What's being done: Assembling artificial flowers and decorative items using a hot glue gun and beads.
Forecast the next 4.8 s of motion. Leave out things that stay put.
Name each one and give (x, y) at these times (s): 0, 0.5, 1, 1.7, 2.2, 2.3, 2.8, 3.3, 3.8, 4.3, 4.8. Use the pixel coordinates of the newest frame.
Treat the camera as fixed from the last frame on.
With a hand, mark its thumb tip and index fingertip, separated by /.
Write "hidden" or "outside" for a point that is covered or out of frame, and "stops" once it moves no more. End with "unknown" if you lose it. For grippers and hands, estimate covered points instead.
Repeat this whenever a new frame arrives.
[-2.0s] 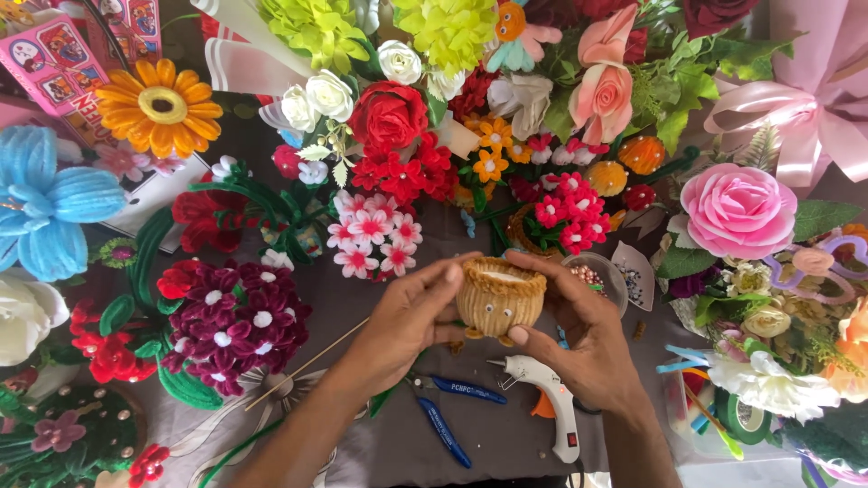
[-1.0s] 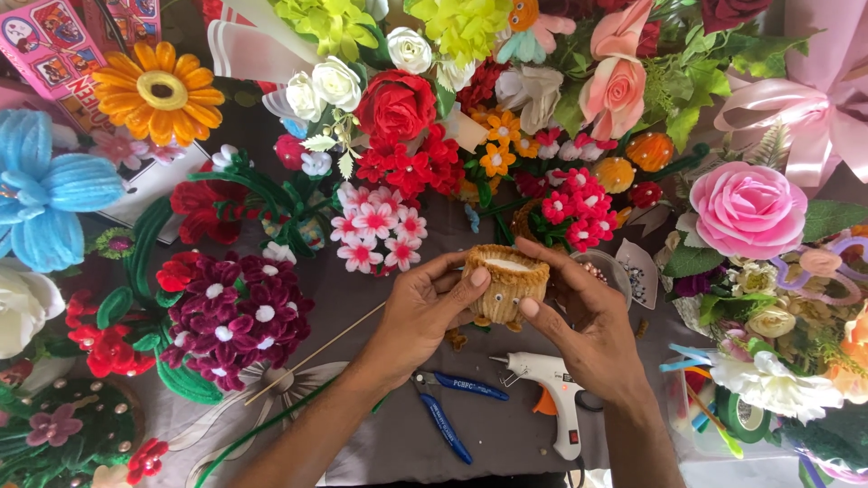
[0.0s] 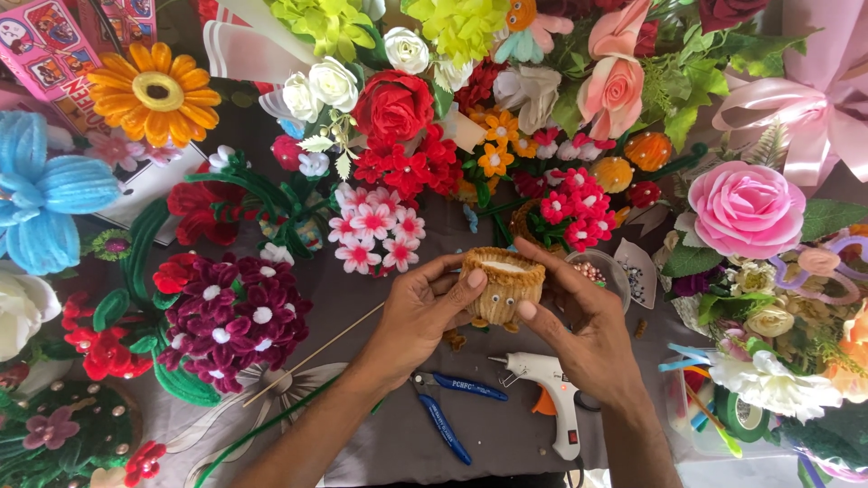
left hand: (479, 278)/(489, 258) (477, 277)/(486, 259) (478, 277)/(487, 258) (485, 269)/(483, 250) (484, 269)/(484, 250) (486, 269)/(484, 250) (485, 270)/(483, 249) (488, 272)/(483, 249) (492, 282)/(488, 234) (501, 303)/(491, 238) (503, 325)/(490, 251)
right hand: (521, 303)/(518, 244) (513, 300)/(512, 244) (514, 299)/(511, 244) (505, 299)/(508, 242) (510, 299)/(512, 239) (507, 298)/(512, 239) (507, 308)/(514, 239) (498, 307)/(508, 240) (513, 305)/(515, 241) (512, 306)/(514, 240) (510, 316)/(515, 243)

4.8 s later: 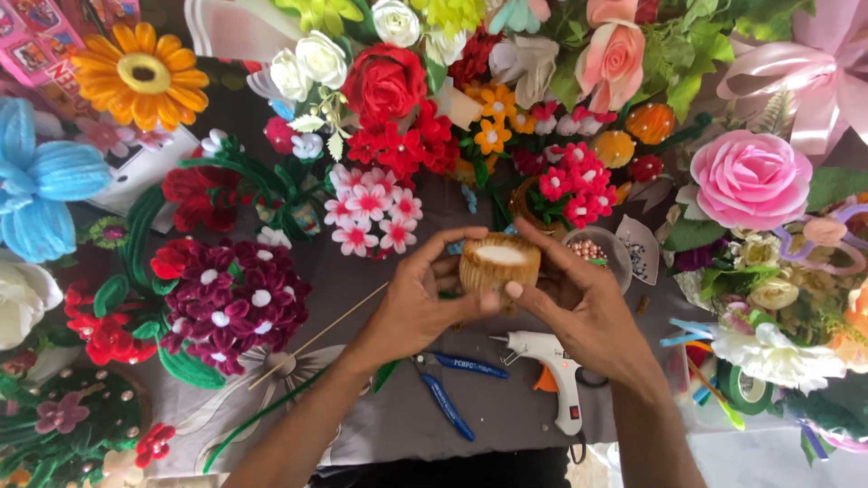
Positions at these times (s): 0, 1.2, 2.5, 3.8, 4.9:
tan pipe-cleaner pot with googly eyes: (499, 267) (500, 274) (430, 296) (393, 307) (383, 310)
white hot glue gun: (555, 361) (569, 366) (616, 365) (540, 405) (544, 399)
left hand: (501, 302)/(488, 228) (499, 311)/(490, 268) (437, 339)/(405, 297) (406, 343)/(373, 313) (399, 346)/(362, 315)
right hand: (508, 292)/(513, 219) (567, 414)/(586, 410) (603, 409)/(627, 410) (538, 450)/(567, 440) (589, 379)/(596, 350)

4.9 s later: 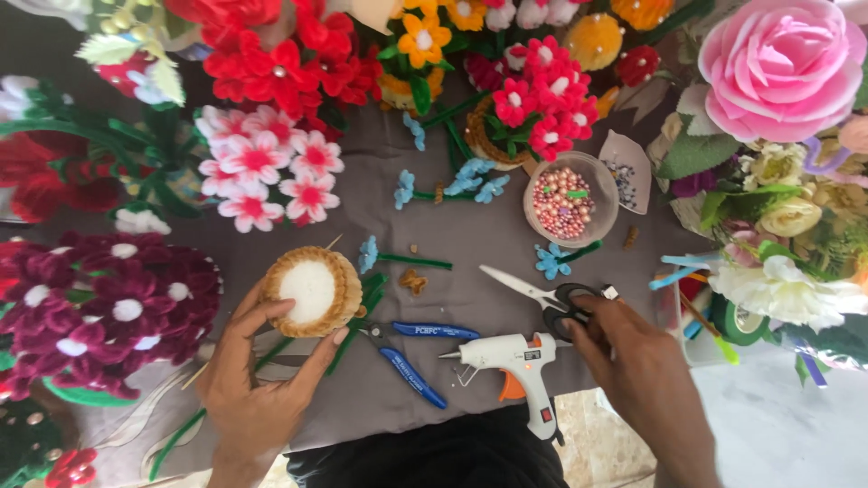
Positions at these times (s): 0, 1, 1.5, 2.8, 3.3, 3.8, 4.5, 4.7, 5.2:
tan pipe-cleaner pot with googly eyes: (312, 290) (300, 296) (278, 289) (307, 307) (298, 310) (212, 418) (248, 400) (253, 387) (253, 387)
white hot glue gun: (518, 362) (518, 362) (518, 362) (518, 361) (569, 345) (557, 276) (547, 278) stops
black-handled scissors: (549, 300) (526, 287) stops
blue pipe-cleaner flower with green stem: (560, 258) (608, 231) (491, 196) (484, 212) stops
small twisted brown pipe-cleaner scrap: (412, 281) (412, 281) (412, 281) (412, 281) (412, 281) (412, 281) (412, 281) (412, 281) (405, 297)
left hand: (339, 329)/(282, 303) (335, 331)/(278, 307) (322, 326)/(259, 301) (332, 341)/(281, 316) (326, 340)/(272, 319) (265, 445)/(170, 433) (295, 425)/(211, 407) (300, 414)/(222, 392) (304, 417)/(228, 391)
right hand: (568, 333)/(575, 299) (655, 227)/(648, 231) (520, 195)/(520, 185) (525, 400)/(539, 390) (574, 403)/(583, 378) (554, 322)/(574, 315) (405, 405)/(432, 324) (407, 393)/(434, 318) (453, 287)/(451, 274)

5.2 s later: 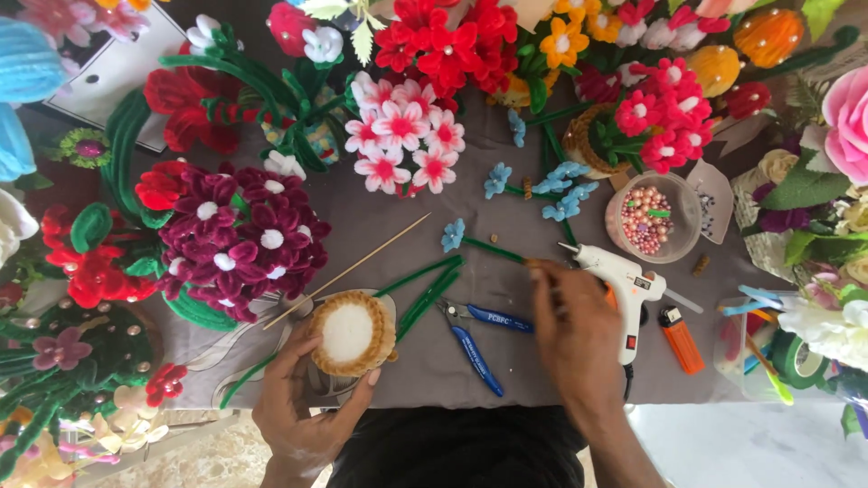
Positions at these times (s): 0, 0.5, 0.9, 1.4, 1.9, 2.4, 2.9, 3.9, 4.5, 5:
tan pipe-cleaner pot with googly eyes: (351, 333) (350, 325) (379, 301) (398, 269) (397, 251) stops
white hot glue gun: (625, 283) (625, 283) (625, 283) (624, 289) (606, 340) (610, 348) (609, 344) (602, 340) stops
short straight brown pipe cleaner: hidden hidden hidden hidden hidden hidden hidden (738, 354) (595, 407) (530, 406)
left hand: (375, 374)/(314, 336) (373, 364)/(312, 330) (398, 342)/(341, 303) (415, 310)/(371, 272) (418, 288)/(377, 255) (417, 282)/(380, 250) (428, 291)/(384, 250) (517, 359)/(522, 359) (615, 422)/(620, 418) (543, 399)/(537, 391)
right hand: (536, 278)/(533, 266) (475, 315)/(475, 296) (622, 348)/(663, 339) (604, 342)/(629, 335) (601, 392)/(617, 402) (609, 399)/(623, 403) (602, 384)/(624, 386) (743, 354)/(760, 370) (582, 426)/(591, 424) (666, 374)/(683, 356)

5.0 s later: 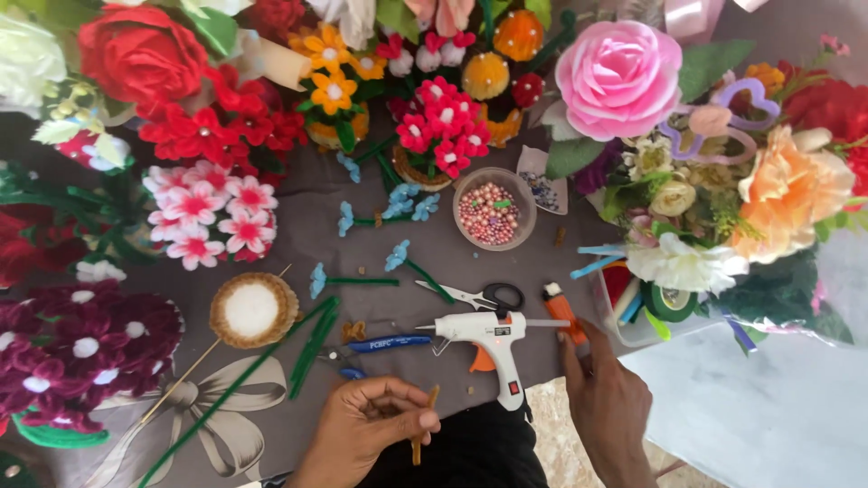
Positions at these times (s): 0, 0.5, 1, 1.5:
orange lighter: (563, 313) (587, 367) (569, 389) (493, 337)
short straight brown pipe cleaner: (425, 420) (389, 413) (427, 358) (410, 327)
left hand: (433, 410)/(431, 403) (396, 400)/(403, 405) (424, 353)/(429, 370) (404, 337)/(411, 343)
right hand: (566, 345)/(580, 323) (578, 388)/(601, 397) (518, 375)/(521, 383) (429, 316)/(427, 320)

